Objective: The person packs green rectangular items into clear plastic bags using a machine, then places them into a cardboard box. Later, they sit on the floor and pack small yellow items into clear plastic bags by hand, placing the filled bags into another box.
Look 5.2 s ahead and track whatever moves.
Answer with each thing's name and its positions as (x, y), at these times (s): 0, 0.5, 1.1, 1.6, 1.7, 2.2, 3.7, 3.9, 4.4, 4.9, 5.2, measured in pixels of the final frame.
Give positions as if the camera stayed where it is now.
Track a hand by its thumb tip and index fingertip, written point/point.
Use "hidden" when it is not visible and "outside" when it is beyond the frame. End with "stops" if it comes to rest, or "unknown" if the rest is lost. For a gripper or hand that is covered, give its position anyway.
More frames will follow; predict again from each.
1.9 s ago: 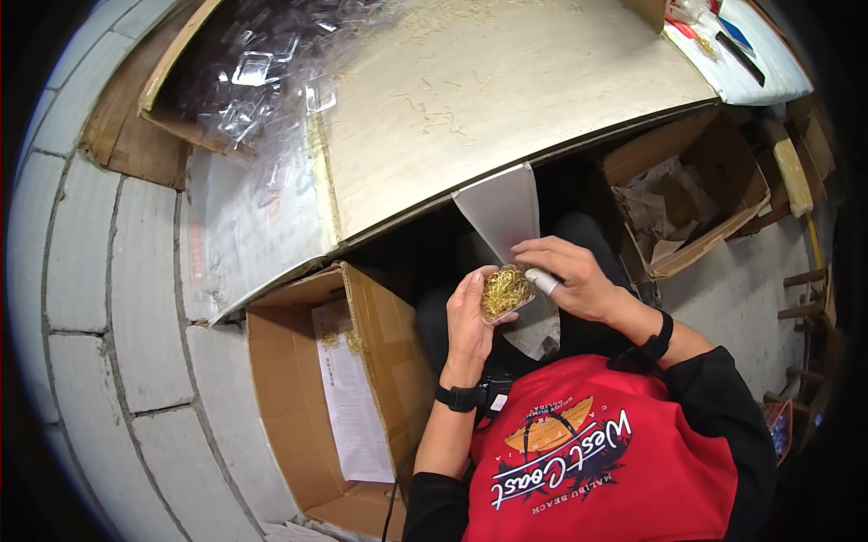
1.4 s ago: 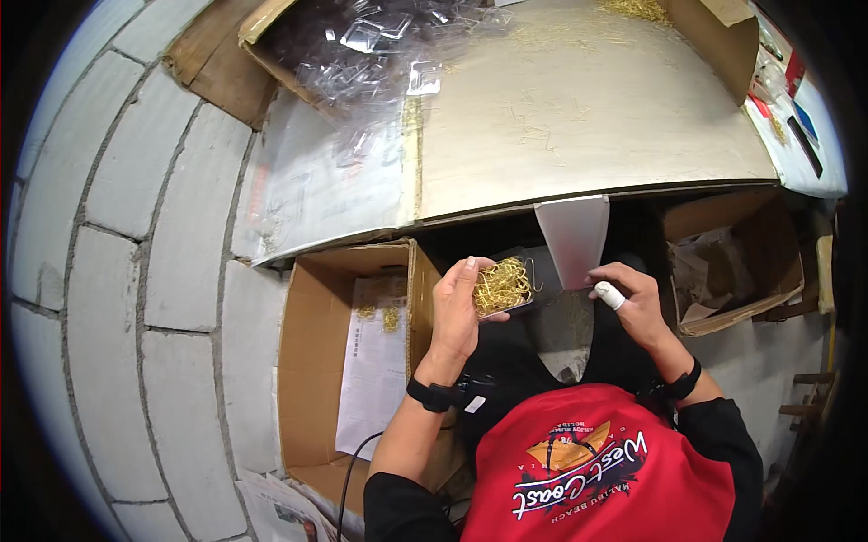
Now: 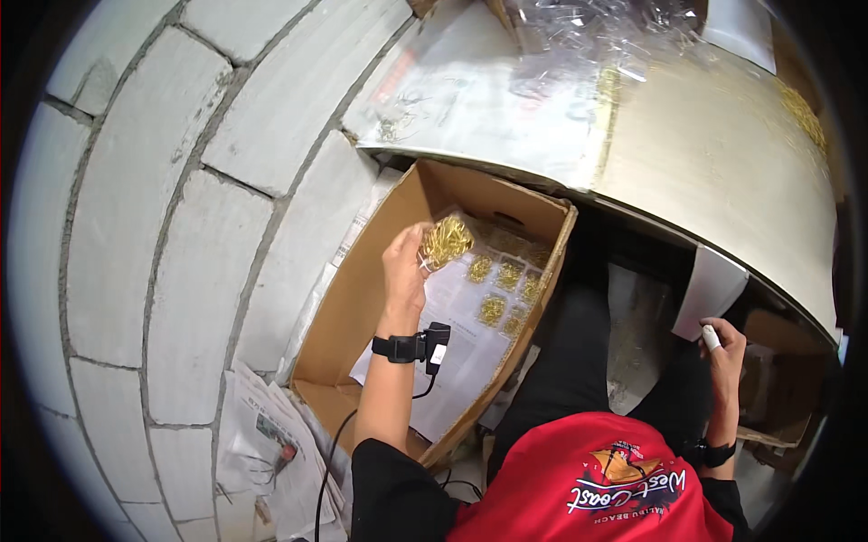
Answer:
clear plastic tray for gold clips: hidden hidden (639, 63) (641, 78) (645, 97) (649, 157) (650, 353) (657, 355) (659, 358) (659, 371) (660, 369)
bunch of gold paper clips: hidden hidden (762, 133) (751, 163) (755, 176) (741, 186) hidden hidden hidden hidden hidden
left hand: (424, 229)/(440, 227) (452, 304)/(458, 300) (559, 111)/(558, 113) (623, 76)/(619, 72) (631, 80)/(627, 78) (647, 151)/(643, 142) (648, 325)/(653, 332) (650, 326)/(655, 331) (656, 337)/(660, 340) (661, 346)/(665, 353) (662, 338)/(665, 351)
right hand: (707, 328)/(701, 324) (678, 321)/(675, 307) (748, 99)/(761, 100) (728, 192)/(729, 158) (736, 206)/(735, 170) (765, 193)/(774, 179) (700, 360)/(700, 348) (673, 356)/(670, 355) (671, 367)/(676, 363) (676, 363)/(675, 351) (673, 367)/(674, 356)

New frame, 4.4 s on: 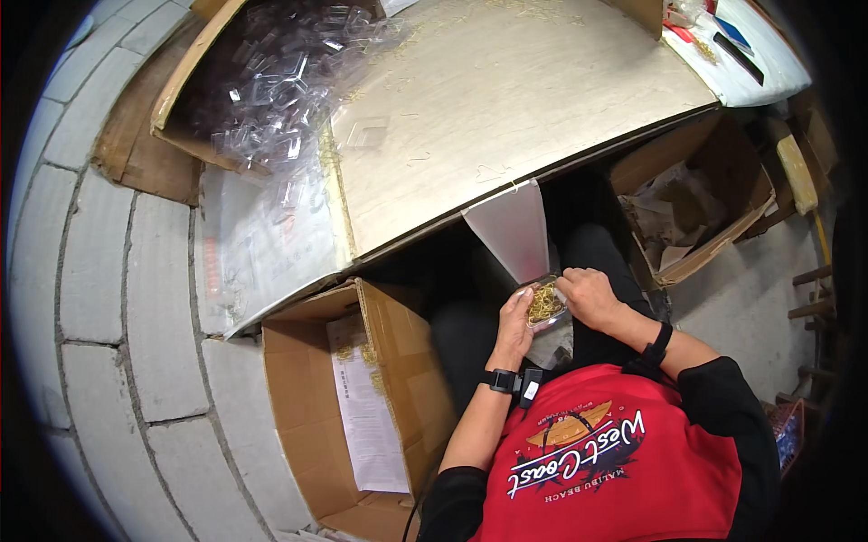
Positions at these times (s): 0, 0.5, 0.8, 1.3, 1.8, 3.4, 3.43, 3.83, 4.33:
clear plastic tray for gold clips: (544, 302) (549, 315) (547, 313) (523, 318) (522, 314) (542, 304) (543, 307) (550, 324) (542, 308)
left hand: (529, 289)/(539, 285) (534, 294)/(549, 292) (529, 288)/(546, 292) (515, 305)/(524, 300) (507, 300)/(519, 301) (513, 282)/(537, 284) (513, 287)/(538, 291) (520, 295)/(543, 298) (514, 287)/(534, 285)
right hand: (564, 298)/(565, 291) (557, 296)/(548, 288) (557, 302)/(550, 293) (496, 148)/(479, 140) (406, 113)/(397, 97) (580, 267)/(567, 253) (584, 264)/(574, 253) (547, 296)/(546, 292) (557, 289)/(549, 279)

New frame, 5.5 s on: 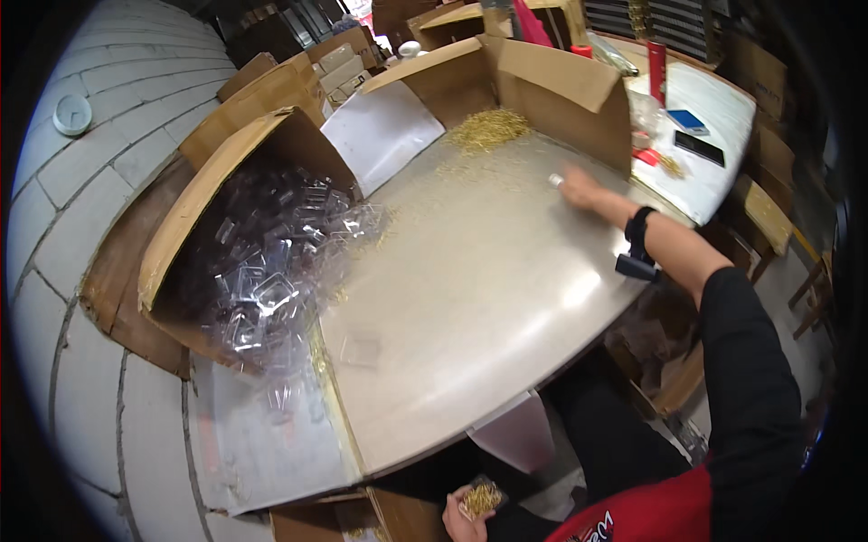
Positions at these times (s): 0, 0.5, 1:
clear plastic tray for gold clips: (480, 500) (488, 496) (514, 494)
bunch of gold paper clips: hidden (402, 218) (456, 327)
left hand: (454, 497)/(472, 488) (455, 493)/(477, 485) (483, 492)/(504, 483)
right hand: (554, 185)/(561, 170) (409, 248)/(405, 228) (497, 311)/(477, 284)

